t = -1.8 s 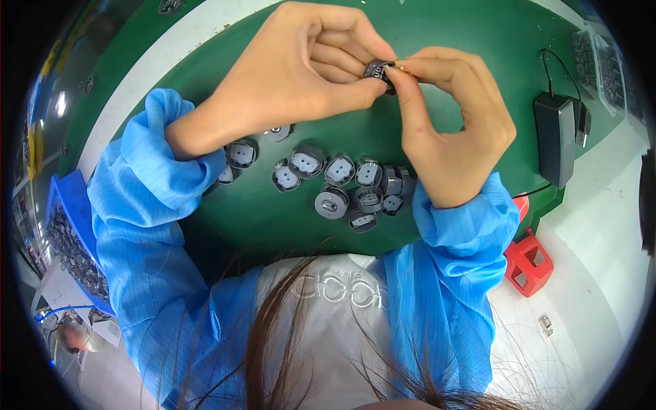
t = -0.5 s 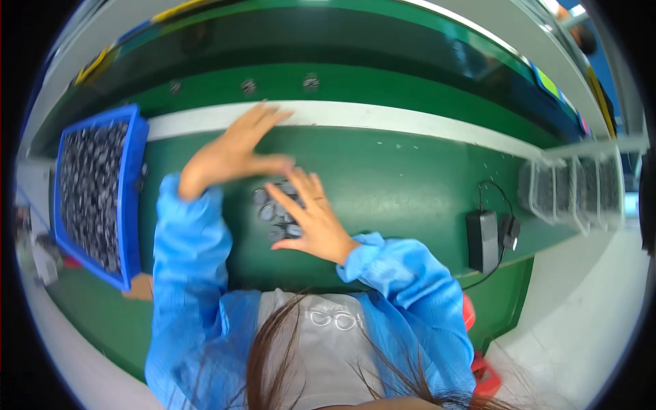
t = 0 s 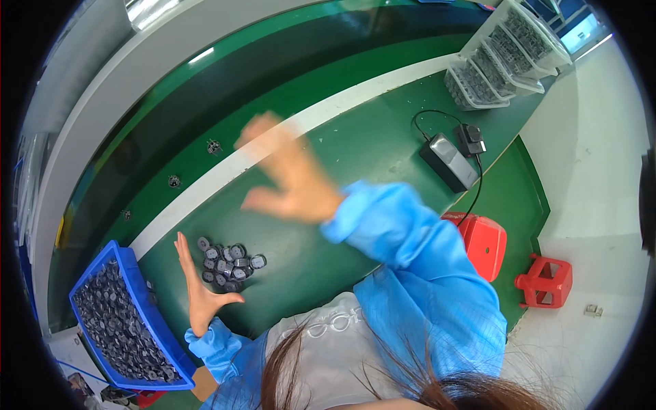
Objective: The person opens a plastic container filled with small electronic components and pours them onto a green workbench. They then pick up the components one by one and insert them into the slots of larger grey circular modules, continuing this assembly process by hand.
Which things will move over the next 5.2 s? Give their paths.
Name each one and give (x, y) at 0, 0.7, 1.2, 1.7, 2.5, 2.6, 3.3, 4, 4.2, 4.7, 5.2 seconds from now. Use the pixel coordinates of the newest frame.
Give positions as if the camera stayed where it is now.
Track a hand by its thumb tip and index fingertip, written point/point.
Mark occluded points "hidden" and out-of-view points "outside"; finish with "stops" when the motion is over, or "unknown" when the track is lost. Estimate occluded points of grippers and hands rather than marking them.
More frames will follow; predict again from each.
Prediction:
clear plastic container of components: (533, 39) (533, 25) (492, 69) (300, 158) (299, 162) (299, 163) (283, 161) (283, 166) (285, 164) (288, 158) (287, 165)
clear plastic lid with white label: (541, 31) (541, 17) (497, 41) (298, 157) (295, 158) (296, 159) (265, 151) (265, 157) (267, 154) stops
left hand: (249, 303)/(181, 237) (233, 287)/(210, 243) (254, 288)/(223, 219) (306, 240)/(311, 198) (299, 224)/(310, 203) (298, 223)/(308, 203) (263, 201)/(275, 181) (272, 217)/(275, 191) (275, 212)/(278, 189) (277, 201)/(274, 182) (259, 197)/(262, 181)
right hand: (252, 203)/(244, 141) (552, 25)/(559, 25) (528, 80)/(548, 75) (309, 221)/(308, 210) (347, 189)/(325, 212) (345, 189)/(323, 212) (323, 177)/(268, 167) (316, 185)/(275, 177) (319, 185)/(277, 175) (317, 176)/(279, 170) (306, 183)/(272, 171)

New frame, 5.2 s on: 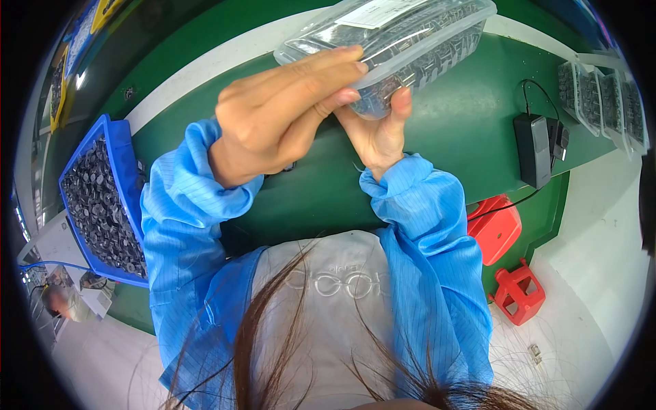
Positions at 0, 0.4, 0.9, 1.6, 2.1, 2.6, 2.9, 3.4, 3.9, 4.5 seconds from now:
clear plastic container of components: (395, 56) (398, 52) (394, 75) (387, 85) (390, 89) (386, 90) (388, 92) (390, 92) (382, 99) (392, 109)
clear plastic lid with white label: (381, 25) (385, 17) (397, 67) (393, 73) (394, 76) (392, 78) (392, 81) (395, 82) (390, 88) (401, 94)
left hand: (336, 83)/(352, 63) (338, 62)/(357, 38) (357, 144)/(369, 128) (346, 136)/(350, 124) (339, 124)/(354, 121) (348, 122)/(339, 124) (355, 140)/(347, 140) (325, 90)/(343, 74) (304, 132)/(338, 99) (319, 134)/(358, 122)
right hand: (410, 93)/(349, 53) (318, 116)/(306, 87) (383, 150)/(400, 103) (370, 134)/(379, 121) (364, 140)/(380, 122) (353, 139)/(375, 130) (371, 137)/(380, 138) (355, 142)/(381, 137) (362, 173)/(388, 160) (397, 184)/(419, 160)

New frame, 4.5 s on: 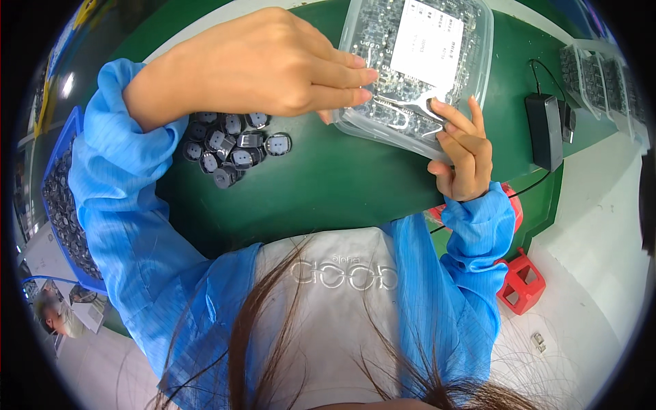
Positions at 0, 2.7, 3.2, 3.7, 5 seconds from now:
clear plastic container of components: (412, 72) (450, 66) (450, 66) (450, 66) (471, 18)

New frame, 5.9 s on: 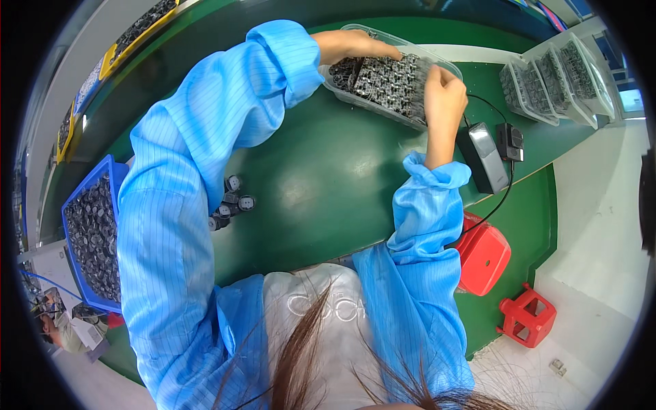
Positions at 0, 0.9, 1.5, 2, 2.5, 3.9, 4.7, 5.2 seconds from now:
clear plastic container of components: (390, 80) (409, 80) (427, 71) (427, 70) (444, 71) (435, 67) stops
stack of pronged circuit board strips: (387, 80) (390, 68) (400, 48) (313, 128) (361, 119) stops
stack of pronged circuit board strips: hidden hidden hidden hidden hidden (450, 67) (444, 69) (433, 57)
left hand: (404, 59)/(387, 68) (419, 64)/(412, 69) (421, 22)/(423, 28) (310, 149)/(333, 106) (286, 176)/(342, 98) (277, 115)/(300, 82) (280, 111)/(295, 87) (274, 110)/(290, 87)
right hand: (429, 67)/(427, 77) (449, 55)/(438, 46) (451, 56)/(467, 46) (394, 86)/(403, 68) (421, 62)/(445, 65) (430, 58)/(451, 56) (427, 72)/(450, 64) (432, 89)/(424, 41)

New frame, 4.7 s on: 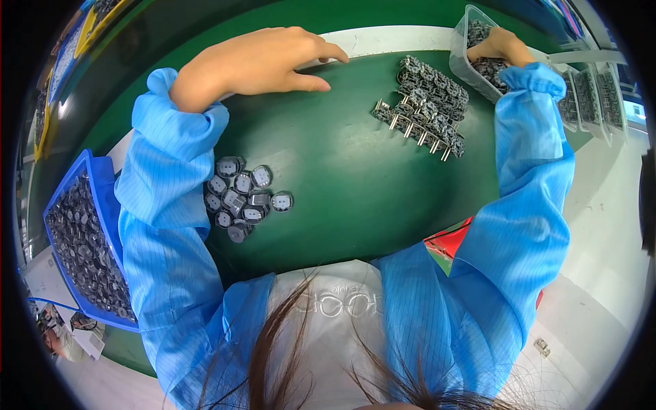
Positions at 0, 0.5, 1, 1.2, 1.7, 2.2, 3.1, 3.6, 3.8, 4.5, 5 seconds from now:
stack of pronged circuit board strips: (492, 61) (518, 65) (414, 83) (413, 84) (401, 74) stops
strip of pronged circuit boards: hidden hidden hidden (396, 96) (332, 107) (301, 83) (320, 93) (318, 101) (326, 85) (344, 81) (347, 74)
left hand: (325, 86)/(343, 56) (318, 84)/(336, 56) (354, 102)/(368, 56) (379, 105)/(385, 72) (302, 99)/(311, 82) (266, 91)/(270, 79) (301, 99)/(285, 92) (301, 100)/(289, 96) (302, 90)/(285, 93) (319, 96)/(313, 95) (315, 88)/(334, 92)
right hand: (476, 61)/(495, 57) (508, 96)/(505, 42) (423, 111)/(430, 56) (435, 80)/(443, 52) (332, 141)/(353, 96) (296, 100)/(325, 88) (316, 106)/(322, 74) (313, 106)/(307, 20) (313, 92)/(314, 11) (346, 38)/(341, 55) (394, 14)/(367, 53)

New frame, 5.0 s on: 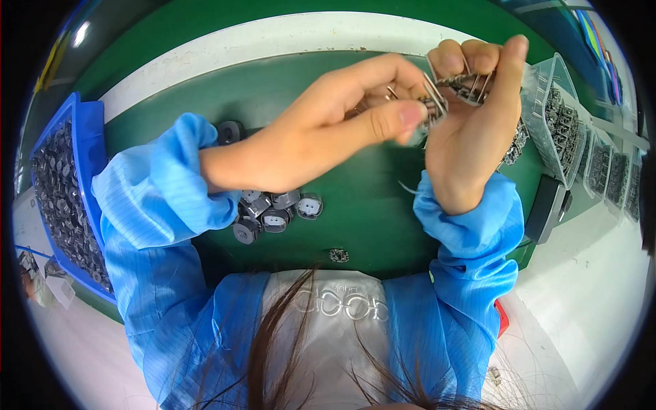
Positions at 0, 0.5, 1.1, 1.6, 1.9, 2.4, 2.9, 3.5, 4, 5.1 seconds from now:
strip of pronged circuit boards: (456, 90) (423, 89) (428, 91) (399, 86) (416, 120) (429, 108) (454, 104) (463, 135) (396, 120) (422, 104)
left hand: (421, 96)/(429, 103) (385, 91)/(406, 9) (402, 105)/(430, 12) (398, 115)/(370, 83) (385, 121)/(345, 118) (337, 246)/(336, 235) (426, 113)/(418, 103) (424, 159)/(390, 162) (391, 138)/(376, 105) (400, 118)/(379, 88)
right hand: (531, 51)/(482, 74) (375, 59)/(373, 94) (459, 38)/(415, 104) (414, 48)/(391, 94) (418, 62)/(406, 109) (452, 43)/(408, 74) (510, 91)/(448, 76) (500, 71)/(427, 119) (410, 83)/(400, 103) (459, 129)/(492, 119)

